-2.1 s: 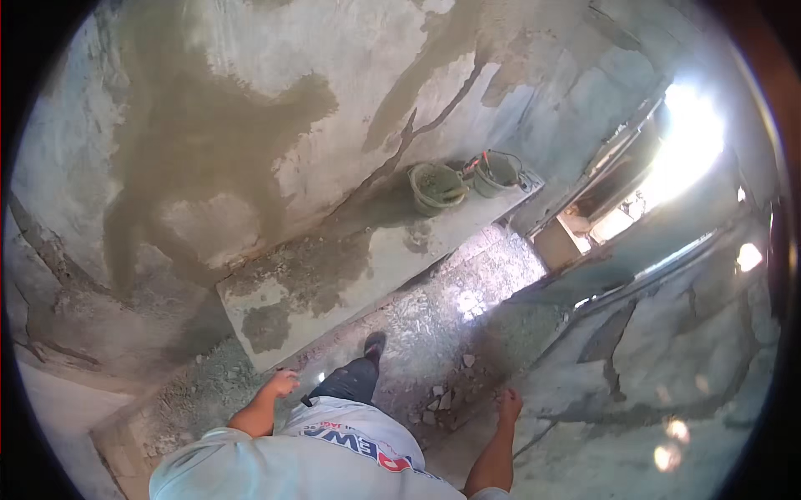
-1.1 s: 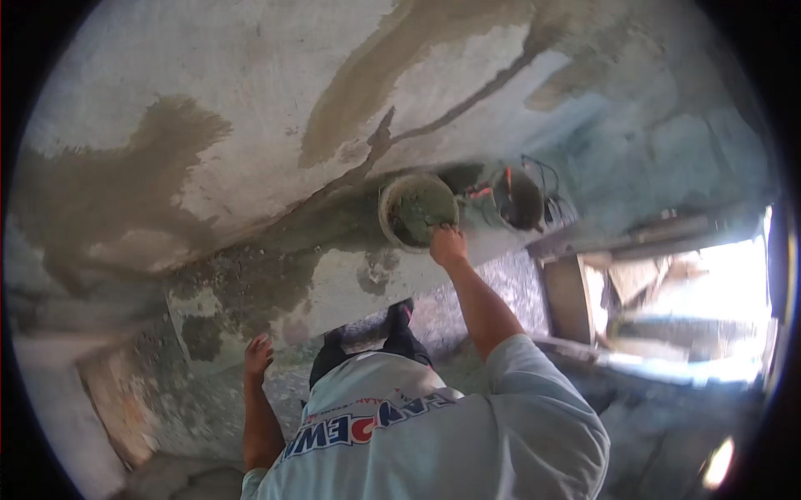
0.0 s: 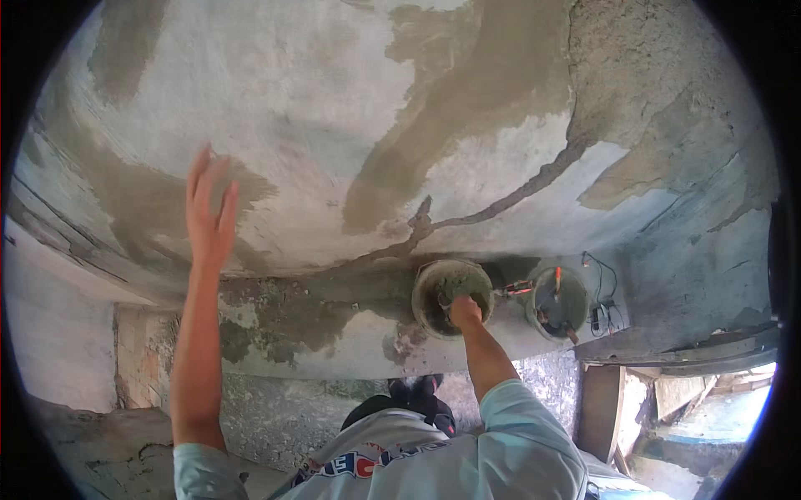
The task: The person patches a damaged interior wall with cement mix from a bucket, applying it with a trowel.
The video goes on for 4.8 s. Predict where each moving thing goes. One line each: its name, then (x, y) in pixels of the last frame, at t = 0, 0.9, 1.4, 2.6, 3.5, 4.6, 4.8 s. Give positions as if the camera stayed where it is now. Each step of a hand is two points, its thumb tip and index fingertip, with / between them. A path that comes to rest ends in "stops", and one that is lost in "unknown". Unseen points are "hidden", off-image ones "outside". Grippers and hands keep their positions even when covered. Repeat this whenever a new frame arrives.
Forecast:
pointed masonry trowel: (451, 304) (429, 231) (419, 212) (404, 218) (401, 227) (389, 248) (400, 223)
left hand: (233, 185)/(228, 158) (256, 53)/(235, 18) stops
right hand: (455, 309)/(456, 307) (432, 253)/(439, 245) (423, 235)/(429, 228) (414, 235)/(421, 229) (413, 248)/(416, 244) (401, 261)/(406, 259) (405, 244)/(409, 238)

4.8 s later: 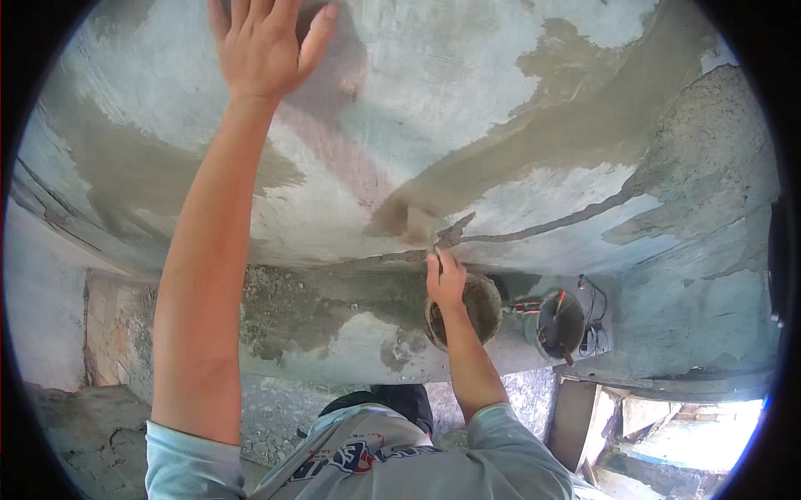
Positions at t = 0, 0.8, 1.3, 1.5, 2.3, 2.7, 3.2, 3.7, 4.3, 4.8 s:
pointed masonry trowel: (424, 235) (455, 225) (467, 213) (462, 228) (526, 179) (528, 191) (515, 202) (468, 255) (456, 305) (472, 306)
left hand: (326, 7)/outside (341, 6)/outside (343, 7)/outside (337, 8)/outside (336, 9)/outside (334, 11)/outside (333, 10)/outside (335, 10)/outside (337, 8)/outside (339, 2)/outside
right hand: (427, 259)/(431, 252) (466, 243)/(468, 239) (474, 234)/(475, 230) (475, 245)/(477, 240) (529, 206)/(518, 207) (521, 219)/(515, 218) (513, 224)/(510, 225) (472, 276)/(479, 272) (457, 315)/(452, 317) (477, 321)/(466, 318)

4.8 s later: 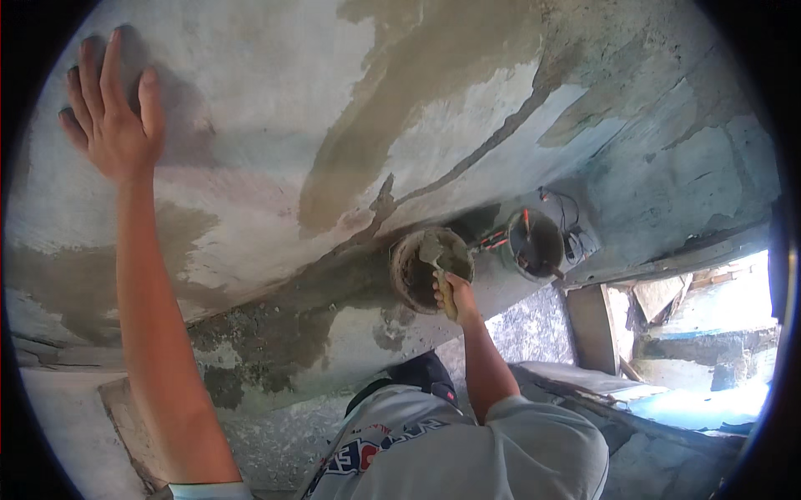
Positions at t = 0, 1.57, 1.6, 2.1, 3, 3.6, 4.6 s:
pointed masonry trowel: (436, 261) (442, 113) (447, 106) (447, 96) (443, 113) (452, 93) (413, 122)
right hand: (447, 274)/(435, 276) (449, 160)/(450, 137) (455, 152)/(456, 129) (459, 137)/(459, 114) (460, 151)/(461, 130) (468, 134)/(473, 110) (424, 160)/(427, 139)

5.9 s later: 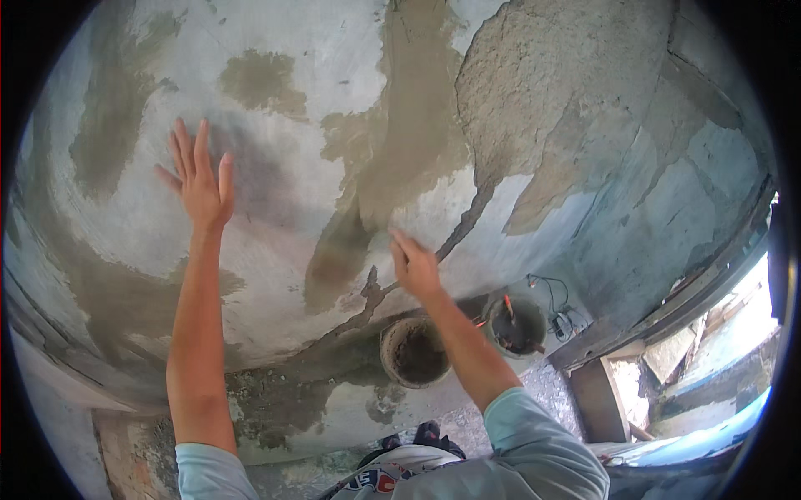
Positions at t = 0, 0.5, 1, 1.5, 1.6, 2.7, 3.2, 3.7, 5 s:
pointed masonry trowel: (379, 216) (444, 115) (445, 122) (414, 141) (390, 173) (370, 203) (374, 186) (380, 183) (394, 228)
left hand: (226, 153)/(205, 120) (263, 130)/(242, 96) (257, 153)/(238, 120) unknown
right hand: (393, 247)/(392, 227) (460, 151)/(456, 133) (454, 163)/(449, 144) (426, 183)/(422, 160) (412, 203)/(406, 182) (393, 227)/(387, 209) (396, 216)/(388, 194) (403, 212)/(399, 191) (421, 251)/(414, 234)

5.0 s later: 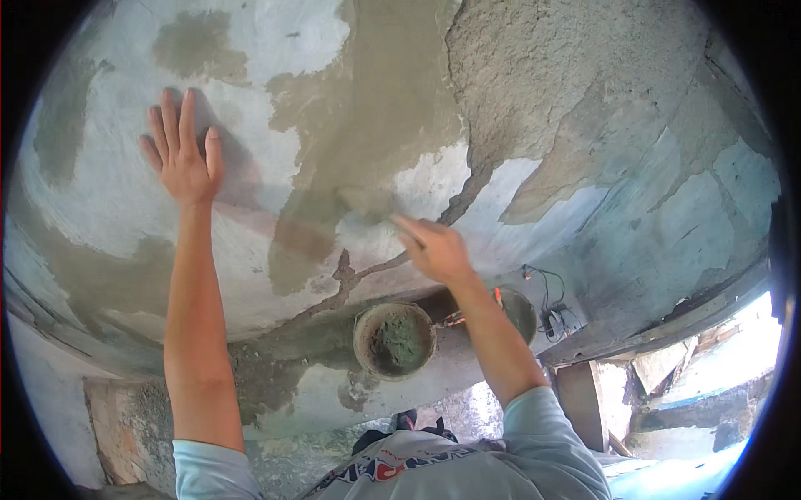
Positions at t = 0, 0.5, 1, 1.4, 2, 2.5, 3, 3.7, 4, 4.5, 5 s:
pointed masonry trowel: (374, 207) (371, 205) (375, 197) (372, 201) (371, 197) (457, 119) (447, 130) (386, 179) (426, 172) (382, 190) (379, 192)
left hand: (211, 126)/(189, 91) (211, 125)/(188, 90) (210, 126)/(188, 93) (212, 124)/(190, 88) (208, 127)/(187, 93) (211, 127)/(190, 93) (212, 126)/(191, 92) (220, 128)/(198, 94) (225, 119)/(209, 80) (235, 43)/(218, 2) (232, 44)/(213, 3)
right hand: (404, 237)/(397, 216) (402, 228)/(396, 210) (408, 222)/(402, 204) (402, 227)/(397, 211) (402, 229)/(394, 205) (470, 157)/(471, 138) (456, 170)/(456, 150) (403, 212)/(401, 189) (436, 211)/(435, 190) (409, 218)/(407, 197) (407, 220)/(403, 201)

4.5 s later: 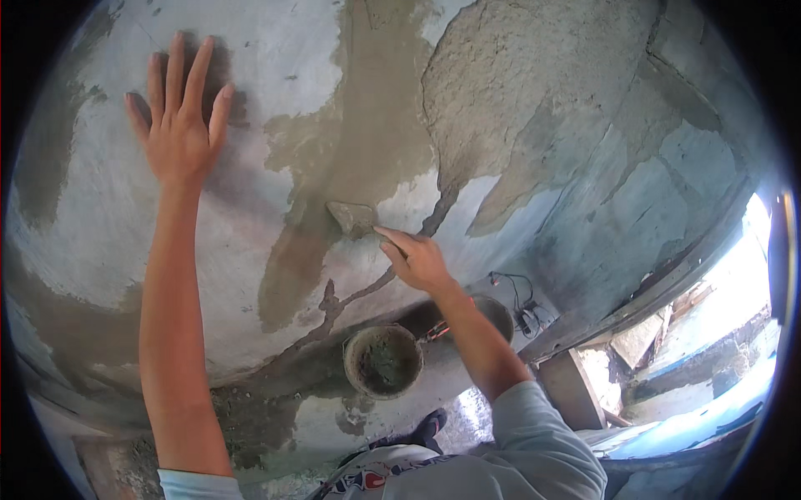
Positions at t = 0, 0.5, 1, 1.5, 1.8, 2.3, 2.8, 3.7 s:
pointed masonry trowel: (359, 221) (356, 223) (364, 212) (362, 218) (418, 132) (415, 115) (392, 106) (378, 64)
right hand: (386, 244)/(382, 225) (385, 246)/(379, 229) (391, 233)/(387, 216) (390, 241)/(386, 223) (435, 172)/(430, 158) (436, 154)/(431, 140) (422, 143)/(416, 124) (407, 95)/(403, 79)

